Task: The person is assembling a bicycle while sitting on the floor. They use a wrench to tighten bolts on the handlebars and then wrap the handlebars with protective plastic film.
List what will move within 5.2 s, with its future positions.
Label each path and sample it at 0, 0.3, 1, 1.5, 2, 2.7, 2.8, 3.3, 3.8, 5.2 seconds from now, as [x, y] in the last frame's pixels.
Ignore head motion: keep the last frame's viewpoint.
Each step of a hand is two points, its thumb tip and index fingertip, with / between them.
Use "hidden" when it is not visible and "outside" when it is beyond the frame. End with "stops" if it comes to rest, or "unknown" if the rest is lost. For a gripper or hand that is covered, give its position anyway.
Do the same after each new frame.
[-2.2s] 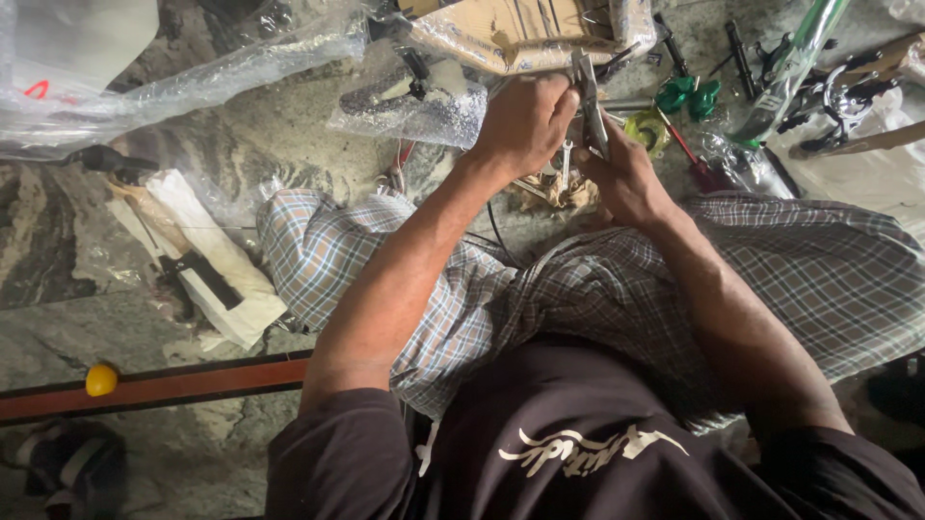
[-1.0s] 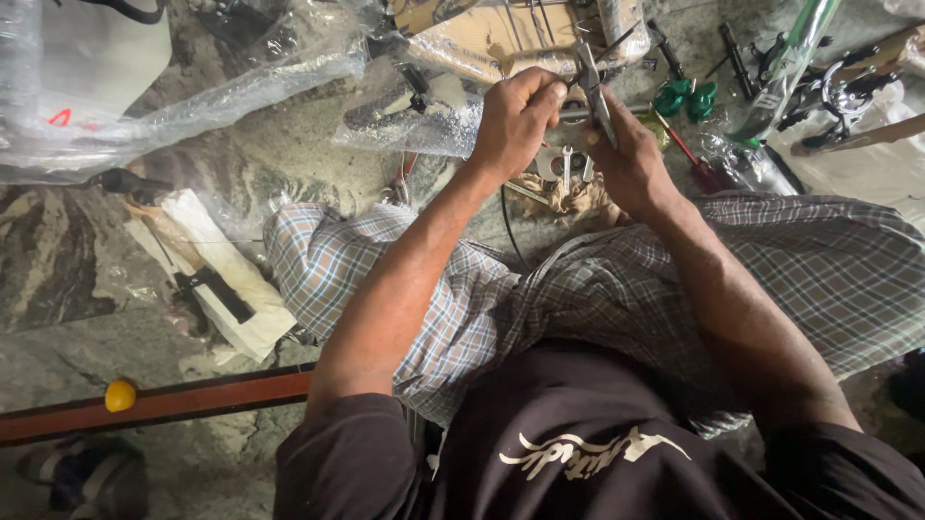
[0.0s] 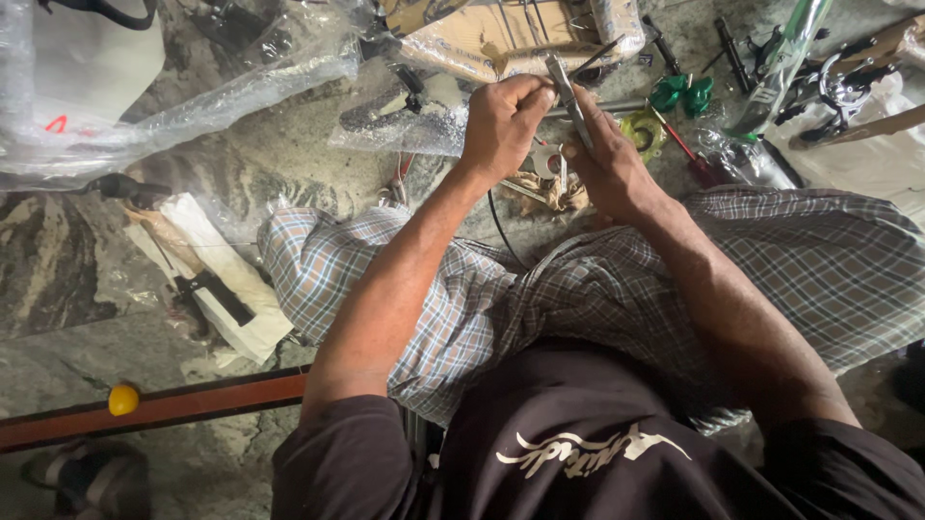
long black brake cable: [497, 222] [502, 226] [515, 231] [509, 218] [498, 232] [526, 245] [527, 244] [487, 233] [532, 255] [381, 281]
left hand: [549, 91]/[556, 98] [554, 92]/[545, 111] [553, 98]/[550, 108] [528, 79]/[535, 79] [544, 93]/[542, 92] [537, 113]/[548, 91] [538, 113]/[547, 91] [543, 133]/[544, 135] [620, 194]/[630, 195] [188, 272]/[207, 277]
right hand: [570, 149]/[579, 82] [554, 149]/[571, 144] [557, 141]/[570, 139] [557, 141]/[557, 121] [585, 106]/[589, 89] [566, 106]/[565, 111] [563, 110]/[563, 112] [587, 120]/[567, 121] [636, 26]/[630, 37] [313, 202]/[303, 199]

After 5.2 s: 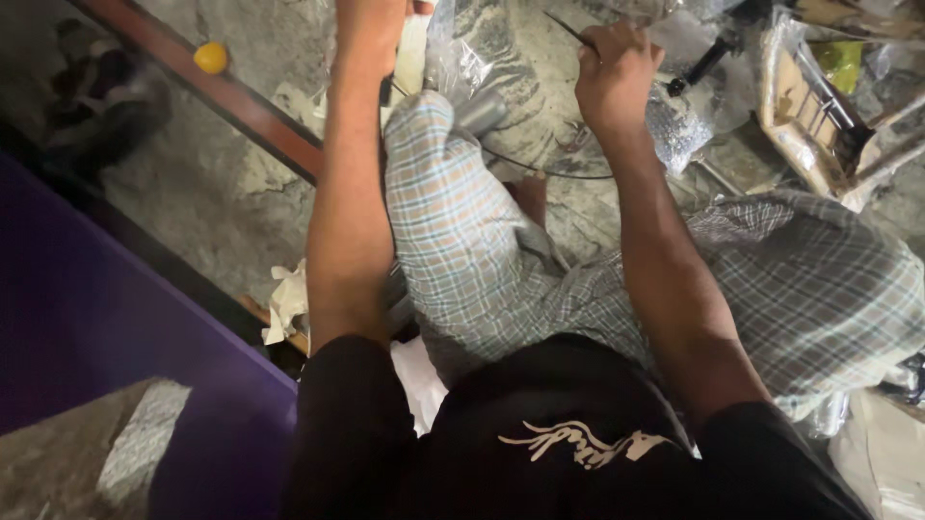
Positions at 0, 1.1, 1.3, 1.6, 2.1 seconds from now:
long black brake cable: [528, 166] [444, 186] [430, 161] [419, 160] [404, 130]
left hand: outside [393, 79]/[391, 73] [406, 76]/[407, 72] [406, 88]/[407, 81] [376, 56]/[382, 50]
right hand: [586, 51]/[586, 38] [463, 20]/[458, 5] outside/[397, 6] [373, 1]/[379, 6] [368, 15]/[372, 16]

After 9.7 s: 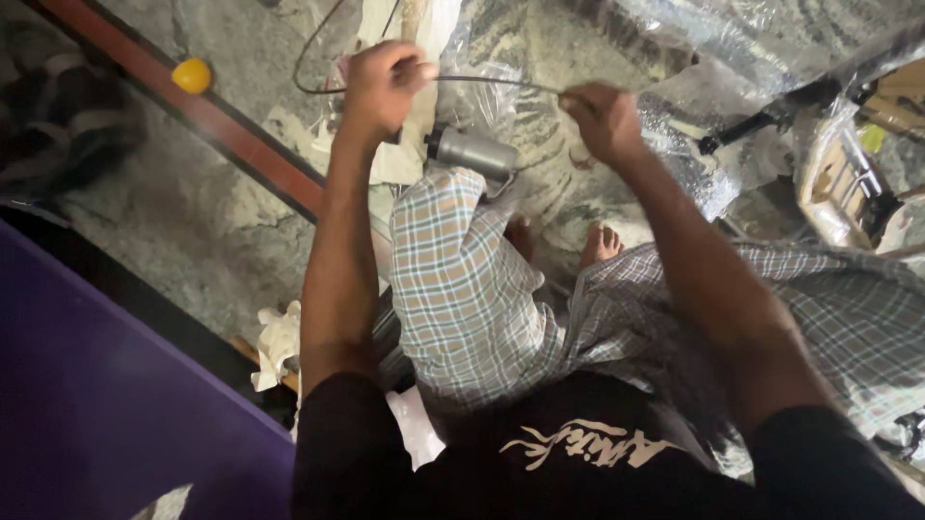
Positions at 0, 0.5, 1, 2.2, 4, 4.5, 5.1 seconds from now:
long black brake cable: [321, 91] outside [315, 75] [271, 84] [276, 81] [293, 75] [295, 74]
left hand: [443, 66]/[428, 62] outside outside outside outside outside outside
right hand: [559, 100]/[558, 97] [602, 8]/outside [574, 2]/[578, 3] [622, 4]/outside outside outside outside

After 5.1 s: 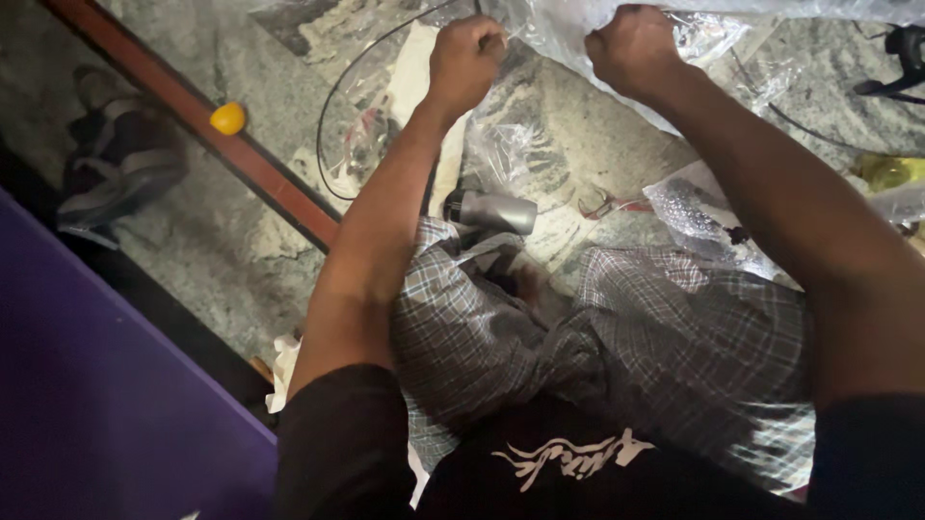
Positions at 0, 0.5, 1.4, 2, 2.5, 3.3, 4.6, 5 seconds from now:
long black brake cable: [319, 133] [311, 131] [323, 104] [317, 108] [318, 118] [320, 115] [306, 129] [327, 123]
left hand: [502, 41]/[503, 38] [496, 25]/[502, 26] [517, 4]/[509, 7] [518, 17]/[510, 23] [510, 24]/[511, 27] [501, 29]/[501, 31] [503, 19]/[501, 18] [520, 16]/[518, 20]
right hand: [594, 36]/[618, 46] [588, 46]/[609, 55] [587, 31]/[601, 35] [584, 31]/[603, 31] [585, 34]/[608, 30] [618, 50]/[611, 42] [623, 61]/[609, 52] [601, 35]/[608, 24]

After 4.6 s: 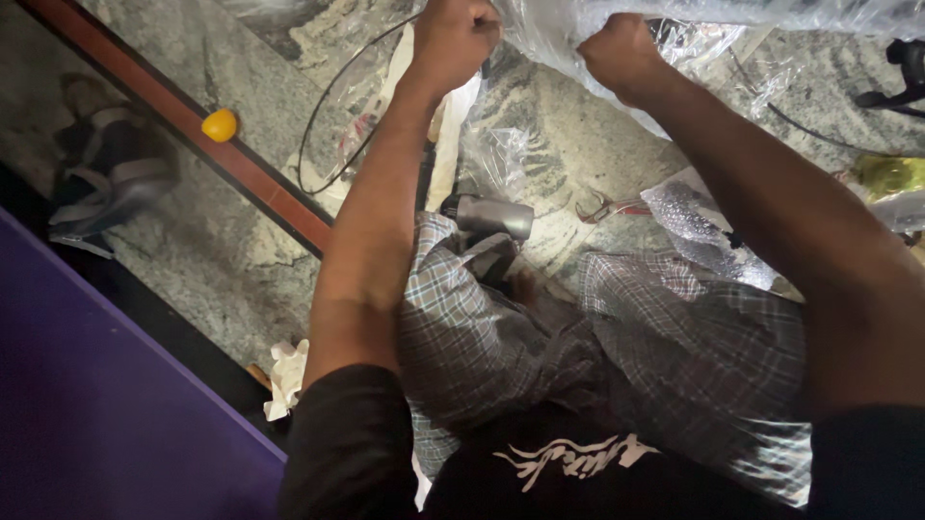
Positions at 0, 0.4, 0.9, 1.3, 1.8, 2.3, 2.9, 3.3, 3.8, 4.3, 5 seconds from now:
long black brake cable: [303, 137] [324, 131] [317, 124] [314, 130] [316, 128] [325, 116] [325, 115] [335, 106] [314, 111] [333, 107] [315, 107]
left hand: [497, 26]/[495, 25] [514, 23]/[512, 27] [518, 23]/[522, 22] [493, 37]/[500, 38] [522, 22]/[526, 19] [525, 17]/[513, 23] [519, 18]/[518, 13] [522, 21]/[497, 40] [513, 12]/[516, 9] [536, 27]/[533, 20] [508, 16]/[506, 18]
right hand: [616, 67]/[601, 58] [593, 41]/[600, 30] [588, 42]/[610, 24] [588, 39]/[607, 37] [605, 49]/[611, 54] [597, 38]/[605, 34] [593, 46]/[593, 39] [596, 42]/[601, 41] [595, 55]/[602, 54] [610, 61]/[617, 62] [670, 35]/[678, 48]

